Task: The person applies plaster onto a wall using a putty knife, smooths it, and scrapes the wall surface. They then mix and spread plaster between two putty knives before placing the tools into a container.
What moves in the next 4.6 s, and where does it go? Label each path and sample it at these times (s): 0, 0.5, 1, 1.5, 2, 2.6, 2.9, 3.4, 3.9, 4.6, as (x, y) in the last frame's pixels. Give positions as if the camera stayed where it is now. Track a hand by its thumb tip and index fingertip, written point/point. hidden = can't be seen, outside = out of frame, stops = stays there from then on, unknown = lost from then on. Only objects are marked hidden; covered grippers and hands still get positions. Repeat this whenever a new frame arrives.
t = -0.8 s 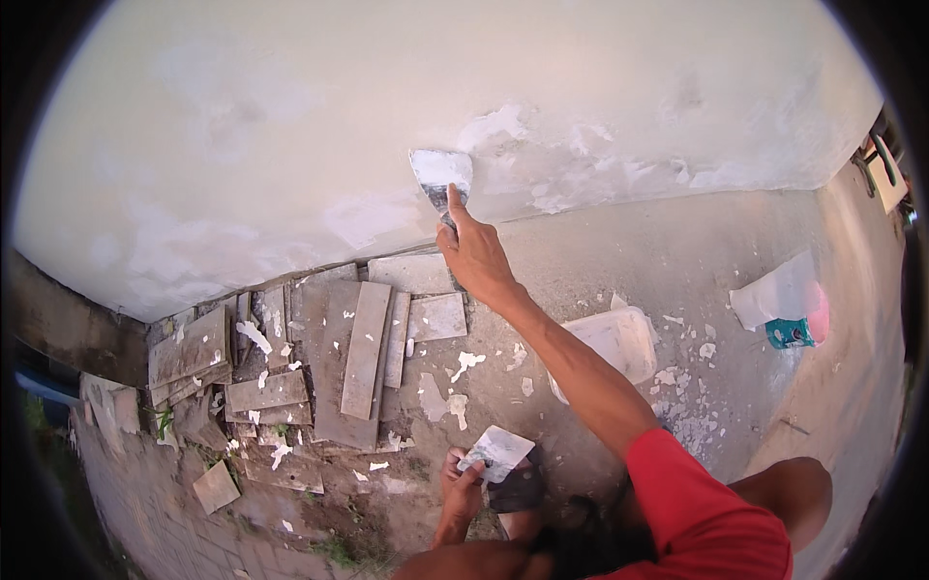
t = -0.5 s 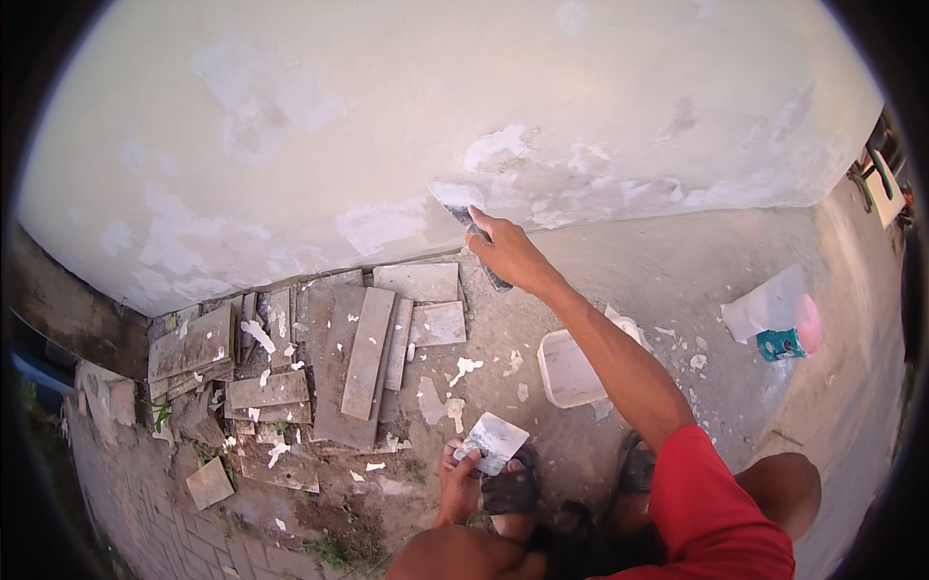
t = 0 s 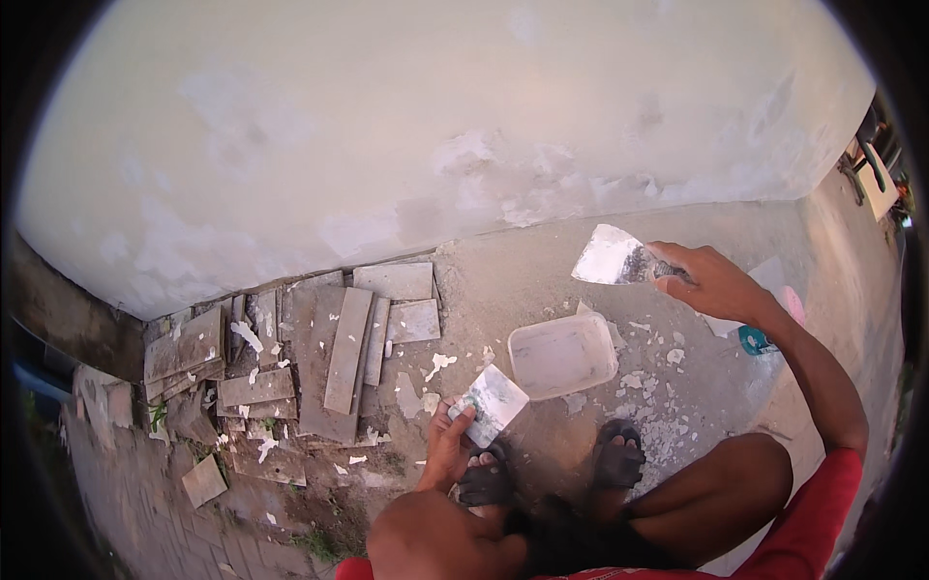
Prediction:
wide putty knife with dark handle: (629, 261) (619, 342) (614, 347) (604, 350) (647, 331) (603, 318) (616, 339) (625, 346) (603, 340) (603, 340)
flat metal scraper blade: (488, 405) (539, 361) (565, 342) (553, 342) (548, 316) (577, 361) (539, 341) (543, 339) (549, 332) (556, 338)
left hand: (468, 408)/(463, 398) (526, 356)/(520, 346) (554, 330)/(542, 317) (562, 331)/(553, 317) (524, 311)/(514, 303) (566, 356)/(554, 346) (527, 334)/(520, 323) (517, 335)/(506, 322) (524, 326)/(516, 314) (545, 343)/(530, 331)
right hand: (661, 280)/(651, 245) (632, 377)/(616, 371) (632, 372)/(628, 344) (644, 352)/(622, 359) (660, 375)/(655, 340) (631, 368)/(619, 332) (652, 356)/(637, 338) (651, 358)/(637, 354) (628, 370)/(616, 344) (630, 391)/(614, 357)

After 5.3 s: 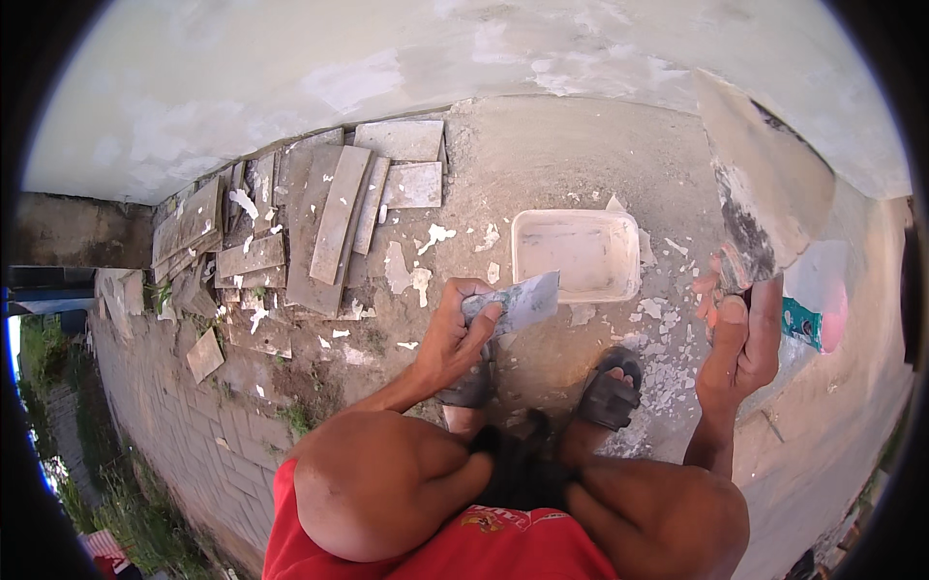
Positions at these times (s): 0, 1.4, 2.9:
wide putty knife with dark handle: (755, 215) (667, 343) (703, 305)
flat metal scraper blade: (515, 303) (571, 296) (652, 340)
left hand: (493, 310)/(483, 293) (554, 282)/(554, 268) (637, 333)/(630, 309)
right hand: (725, 295)/(743, 238) (671, 372)/(681, 342) (707, 373)/(729, 340)

